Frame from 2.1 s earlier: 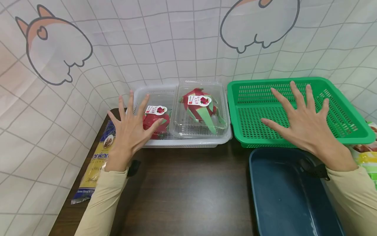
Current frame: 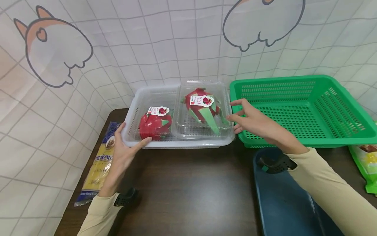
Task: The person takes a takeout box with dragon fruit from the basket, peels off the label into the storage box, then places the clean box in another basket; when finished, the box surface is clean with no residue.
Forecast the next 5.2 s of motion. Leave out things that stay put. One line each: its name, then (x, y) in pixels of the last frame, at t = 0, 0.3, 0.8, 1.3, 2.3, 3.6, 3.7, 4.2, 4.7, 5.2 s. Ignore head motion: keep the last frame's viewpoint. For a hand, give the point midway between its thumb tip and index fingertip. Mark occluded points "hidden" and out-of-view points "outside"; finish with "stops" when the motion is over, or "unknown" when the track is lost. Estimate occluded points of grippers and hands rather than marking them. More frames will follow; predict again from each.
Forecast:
white and red dragon fruit label: (201, 100) (201, 100) (201, 100) (201, 100) (194, 98) (190, 95) (190, 95) (192, 95) (193, 96) (197, 92)
right hand: (227, 110) (226, 110) (227, 110) (226, 112) (222, 102) (216, 103) (216, 102) (217, 99) (215, 99) (223, 96)

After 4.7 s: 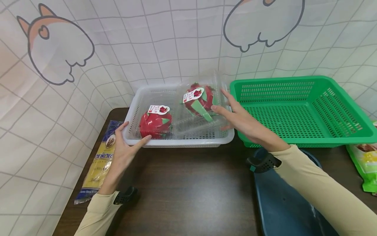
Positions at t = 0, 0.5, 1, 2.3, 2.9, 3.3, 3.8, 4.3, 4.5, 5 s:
clear plastic box with dragon fruit: (200, 104) (204, 103) (205, 108) (215, 181) (214, 190) (215, 193) (203, 189) stops
white and red dragon fruit label: (194, 95) (197, 91) (194, 94) (211, 185) (208, 197) (208, 200) (195, 185) (195, 185) (197, 185) (199, 181)
left hand: (138, 128) (138, 128) (139, 128) (145, 134) (168, 157) (171, 161) (161, 160) (160, 162) (161, 164) (164, 162)
right hand: (215, 98) (224, 95) (235, 95) (253, 150) (247, 157) (244, 157) (243, 147) (239, 162) (237, 166) (235, 165)

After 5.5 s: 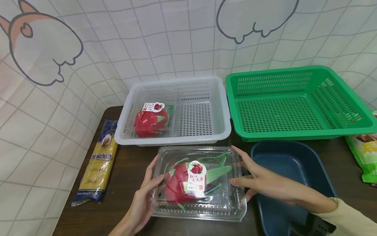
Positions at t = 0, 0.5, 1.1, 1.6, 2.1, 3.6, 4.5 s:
clear plastic box with dragon fruit: (199, 182) (197, 180) (196, 176) stops
white and red dragon fruit label: (196, 176) (195, 175) (195, 171) stops
left hand: (161, 160) (161, 159) (161, 157) (161, 157) (160, 157) (180, 168) (182, 170)
right hand: (229, 159) (229, 159) (226, 154) (224, 152) (225, 151) (203, 164) (192, 159)

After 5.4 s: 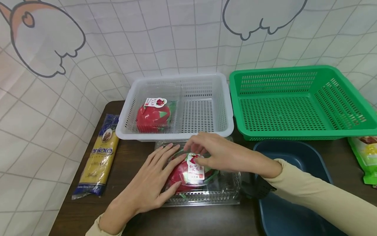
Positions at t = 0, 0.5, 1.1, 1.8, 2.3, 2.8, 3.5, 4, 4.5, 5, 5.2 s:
white and red dragon fruit label: (195, 167) (195, 168) (195, 171) (196, 180) (236, 189) (278, 179) (271, 195) (270, 195) (270, 193) (270, 191) (271, 196)
right hand: (190, 155) (189, 155) (192, 162) (196, 180) (234, 184) (272, 171) (263, 186) (262, 184) (260, 181) (261, 176) (262, 172)

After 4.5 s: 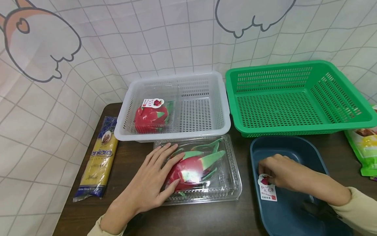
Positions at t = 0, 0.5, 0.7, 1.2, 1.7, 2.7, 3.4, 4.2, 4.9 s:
right hand: (259, 177) (259, 172) (260, 168) (255, 161) (234, 151) (225, 152) (224, 152) (223, 152) (227, 156)

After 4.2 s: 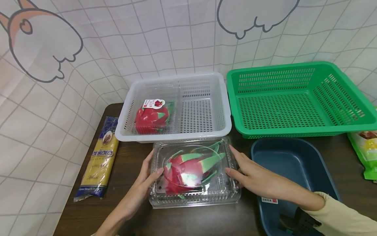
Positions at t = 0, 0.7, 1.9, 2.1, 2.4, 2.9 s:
clear plastic box with dragon fruit: (195, 172) (196, 176) (205, 180) (208, 182) (212, 185) (214, 195)
left hand: (160, 155) (160, 156) (155, 151) (160, 149) (168, 150) (179, 154)
right hand: (224, 154) (227, 157) (244, 137) (246, 140) (237, 153) (224, 165)

